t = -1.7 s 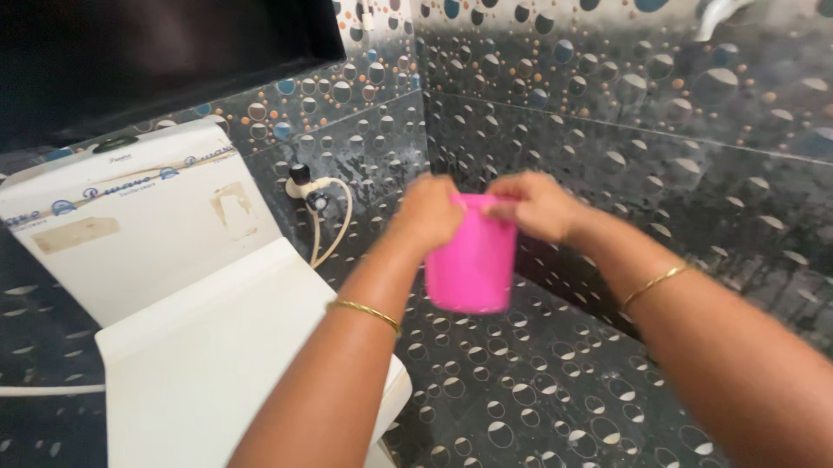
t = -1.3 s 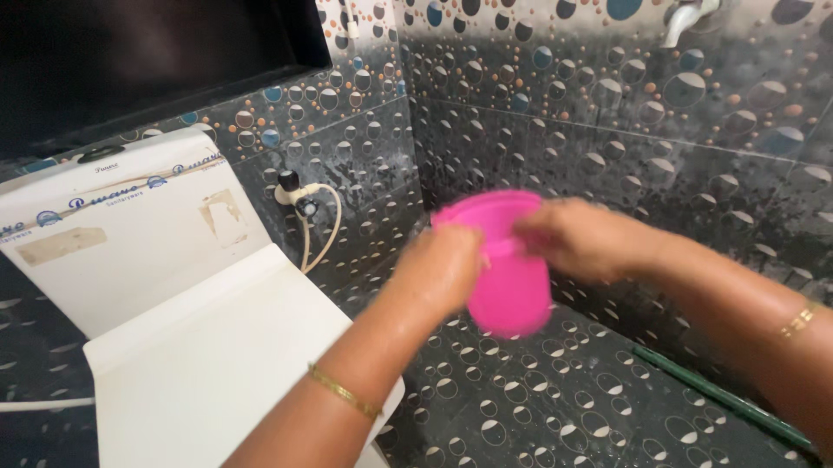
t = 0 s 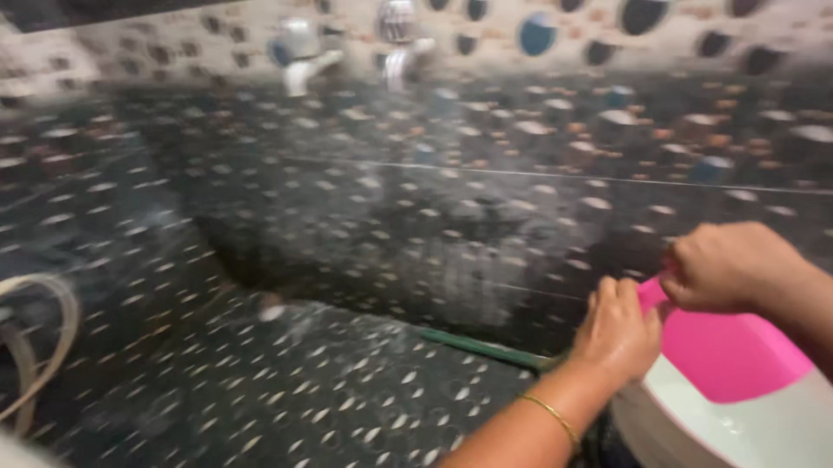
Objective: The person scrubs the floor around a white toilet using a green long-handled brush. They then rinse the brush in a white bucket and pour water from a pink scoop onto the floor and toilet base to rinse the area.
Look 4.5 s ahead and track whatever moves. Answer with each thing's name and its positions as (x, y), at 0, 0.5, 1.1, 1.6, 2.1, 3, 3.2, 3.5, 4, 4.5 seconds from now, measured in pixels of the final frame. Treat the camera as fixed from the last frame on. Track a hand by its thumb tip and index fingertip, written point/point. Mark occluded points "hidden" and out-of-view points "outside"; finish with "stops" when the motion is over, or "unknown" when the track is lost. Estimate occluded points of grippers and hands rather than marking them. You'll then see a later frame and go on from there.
pink plastic scoop mug: (722, 344) outside (730, 458) (734, 366) (468, 371) (444, 429) (407, 434) (375, 446) stops
green long-handled brush: (488, 348) (488, 348) (488, 348) (488, 348) (488, 348) (471, 320) (437, 342) (346, 341) (254, 365) (197, 292)
left hand: (655, 313)/(630, 294) (716, 437)/(696, 425) (704, 415)/(692, 398) (712, 402)/(715, 349) (472, 376)/(476, 377) (439, 443)/(442, 433) (389, 444)/(387, 431) (282, 396)/(278, 361) (188, 357)/(195, 371) (215, 363)/(219, 358)
right hand: (672, 285)/(686, 279) (723, 448)/(711, 425) (715, 428)/(712, 420) (760, 389)/(748, 359) (525, 334)/(514, 323) (471, 351)/(475, 336) (419, 346)/(424, 333) (326, 347)/(329, 330) (219, 375)/(222, 359) (166, 274)/(180, 253)

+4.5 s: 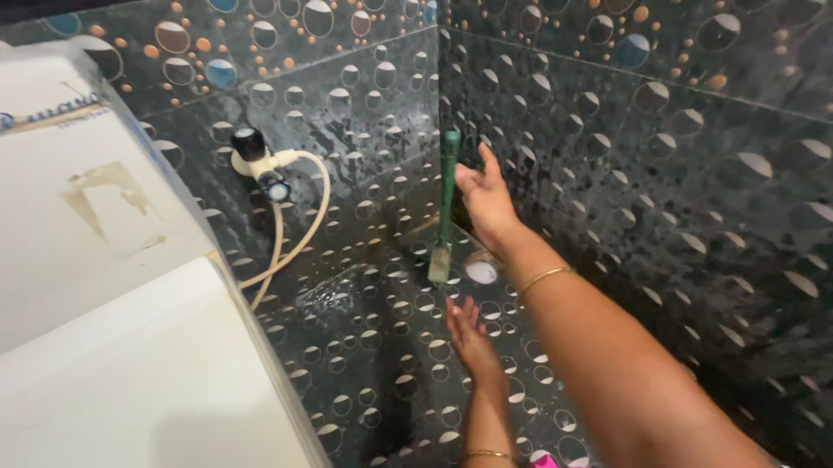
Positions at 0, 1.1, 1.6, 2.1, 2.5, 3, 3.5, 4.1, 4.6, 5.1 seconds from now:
pink plastic scoop mug: (544, 461) (559, 445) (526, 349) (534, 286) (443, 38) outside outside outside outside outside
green long-handled brush: (445, 211) (459, 161) stops
left hand: (458, 316)/(453, 305) (535, 420)/(530, 402) (536, 333)/(502, 319) (559, 239)/(521, 251) outside unknown
right hand: (459, 185)/(476, 159) (588, 404)/(592, 415) (588, 299)/(585, 292) outside unknown

